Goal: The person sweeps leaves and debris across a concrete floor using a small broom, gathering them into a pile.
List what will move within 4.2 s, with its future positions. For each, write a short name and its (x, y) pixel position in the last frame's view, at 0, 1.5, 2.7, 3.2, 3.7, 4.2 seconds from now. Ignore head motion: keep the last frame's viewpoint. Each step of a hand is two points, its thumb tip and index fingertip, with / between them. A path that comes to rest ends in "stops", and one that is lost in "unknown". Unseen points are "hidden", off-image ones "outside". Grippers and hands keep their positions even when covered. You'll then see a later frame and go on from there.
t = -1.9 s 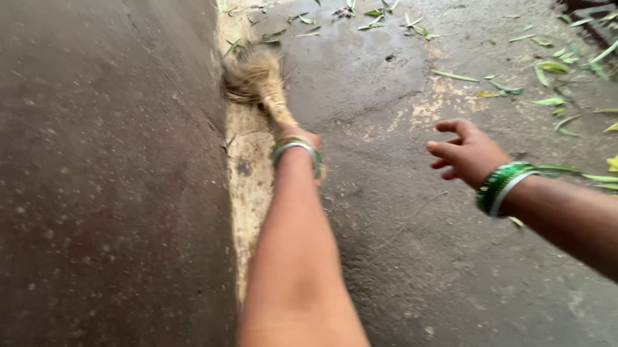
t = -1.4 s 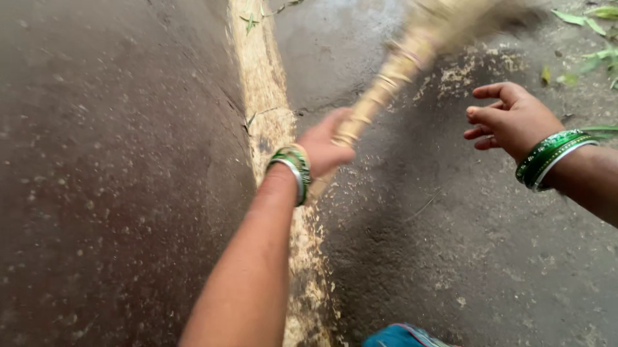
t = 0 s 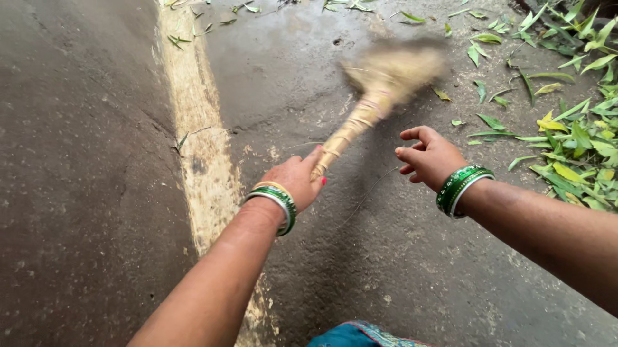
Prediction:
small straw hand broom: (372, 108) (464, 61) outside outside outside outside
pile of green leaves: (577, 154) (577, 154) outside outside hidden outside
left hand: (321, 175)/(315, 141) (433, 148)/(420, 113) outside outside outside outside
right hand: (398, 149)/(403, 135) (473, 123)/(456, 133) outside outside outside outside

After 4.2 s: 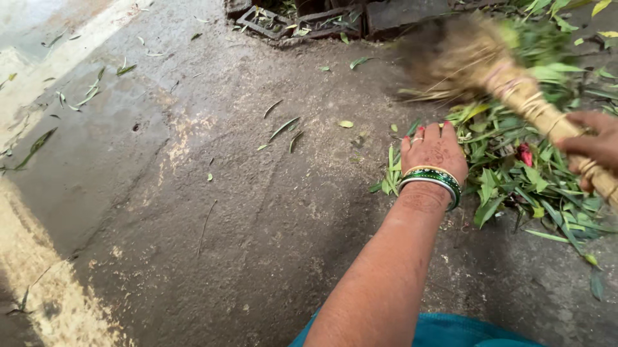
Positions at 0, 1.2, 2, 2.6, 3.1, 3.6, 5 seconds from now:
small straw hand broom: (517, 89) (475, 191) (462, 100) (439, 85) (565, 44) outside outside
pile of green leaves: (521, 145) outside outside outside outside outside outside
left hand: (450, 142)/(445, 119) (496, 118)/(491, 94) (479, 114)/(474, 84) (499, 115)/(499, 85) (478, 99)/(473, 71) (531, 104)/(535, 70) outside
right hand: (551, 148)/(558, 122) (603, 238)/(588, 202) (493, 141)/(492, 113) (490, 122)/(486, 97) (555, 84)/(567, 73) outside outside

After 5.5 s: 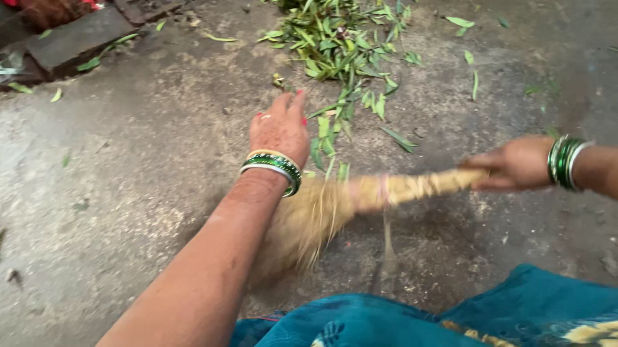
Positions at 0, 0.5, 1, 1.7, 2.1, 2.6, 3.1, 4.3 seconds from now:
small straw hand broom: (377, 193) (364, 61) (407, 51) (361, 18) (329, 44) (343, 58) (250, 91) (273, 26)
pile of green leaves: (338, 39) (354, 2) outside outside outside stops
left hand: (300, 122)/(300, 91) (304, 112)/(303, 79) (311, 107)/(310, 77) (298, 102)/(298, 71) (310, 90)/(312, 62) (373, 16)/outside (332, 14)/outside (256, 31)/(251, 6)
right hand: (476, 187)/(459, 168) (447, 114)/(453, 104) (477, 90)/(502, 88) (395, 70)/(414, 72) (383, 81)/(397, 80) (392, 72)/(401, 66) (325, 106)/(339, 101) (318, 64)/(334, 66)

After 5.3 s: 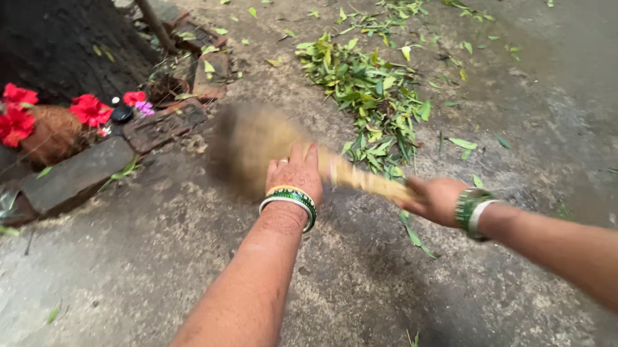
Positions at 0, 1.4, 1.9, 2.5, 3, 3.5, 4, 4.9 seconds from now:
small straw hand broom: (323, 166) (405, 99) (368, 249) (350, 143) (344, 168) (459, 233) (396, 136) (468, 163)
pile of green leaves: (369, 92) (369, 92) (369, 92) (352, 76) (369, 79) (369, 79) (356, 72) (364, 75)
left hand: (308, 170)/(311, 143) (385, 158)/(364, 147) (335, 255)/(323, 234) (338, 170)/(314, 163) (322, 180)/(310, 176) (436, 228)/(421, 220) (389, 160)/(372, 161) (454, 185)/(437, 178)
right hand: (398, 201)/(408, 188) (484, 149)/(480, 154) (522, 166)/(533, 177) (454, 124)/(464, 130) (447, 140)/(460, 142) (455, 141)/(468, 135) (470, 140)/(484, 133) (546, 167)/(565, 170)

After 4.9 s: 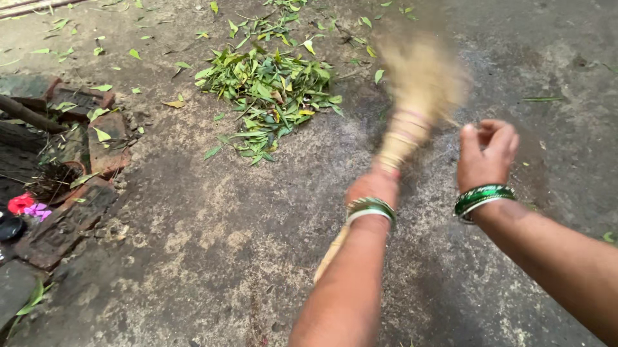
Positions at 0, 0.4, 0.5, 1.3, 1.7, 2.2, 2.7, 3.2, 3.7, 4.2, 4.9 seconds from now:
small straw hand broom: (398, 147) (402, 178) (365, 156) (419, 172) (395, 116) (570, 242) (538, 132) (452, 159) (475, 184) (423, 156) (390, 149)
left hand: (392, 174)/(376, 170) (381, 189)/(372, 188) (354, 171)/(344, 173) (404, 187)/(396, 189) (389, 147)/(385, 153) (446, 180)/(440, 171) (405, 165)/(400, 150) (410, 168)/(405, 154) (373, 171)/(369, 157) (304, 163)/(299, 140) (291, 156)/(290, 133)
right hand: (465, 130)/(483, 127) (463, 139)/(484, 134) (455, 142)/(475, 134) (452, 143)/(471, 129) (420, 154)/(411, 164) (506, 227)/(511, 234) (506, 182)/(508, 187) (453, 194)/(456, 196) (437, 207)/(441, 212) (394, 195)/(396, 203) (385, 187)/(394, 187)

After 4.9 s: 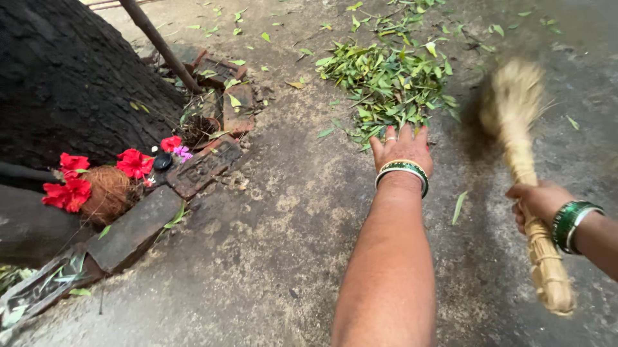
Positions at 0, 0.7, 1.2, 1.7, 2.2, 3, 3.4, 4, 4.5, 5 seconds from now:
small straw hand broom: (519, 159) (439, 222) (458, 126) (422, 137) (402, 133) (425, 96) (441, 125) (408, 134) (417, 119) (403, 97)
pile of green leaves: (389, 82) (389, 82) (393, 60) (404, 70) (386, 58) (428, 38) outside stops
left hand: (421, 144)/(421, 123) (420, 127)/(416, 102) (407, 140)/(405, 114) (411, 134)/(404, 110) (378, 106)/(374, 83) (424, 125)/(422, 105) (427, 118)/(423, 98) (403, 120)/(398, 96) (401, 122)/(395, 103) (407, 117)/(402, 97)
right hand: (505, 197)/(513, 201) (487, 257)/(487, 252) (470, 168)/(475, 148) (431, 163)/(433, 152) (414, 158)/(416, 143) (461, 127)/(461, 113) (500, 143)/(494, 130) (453, 148)/(442, 134) (467, 130)/(462, 117) (446, 130)/(443, 115)

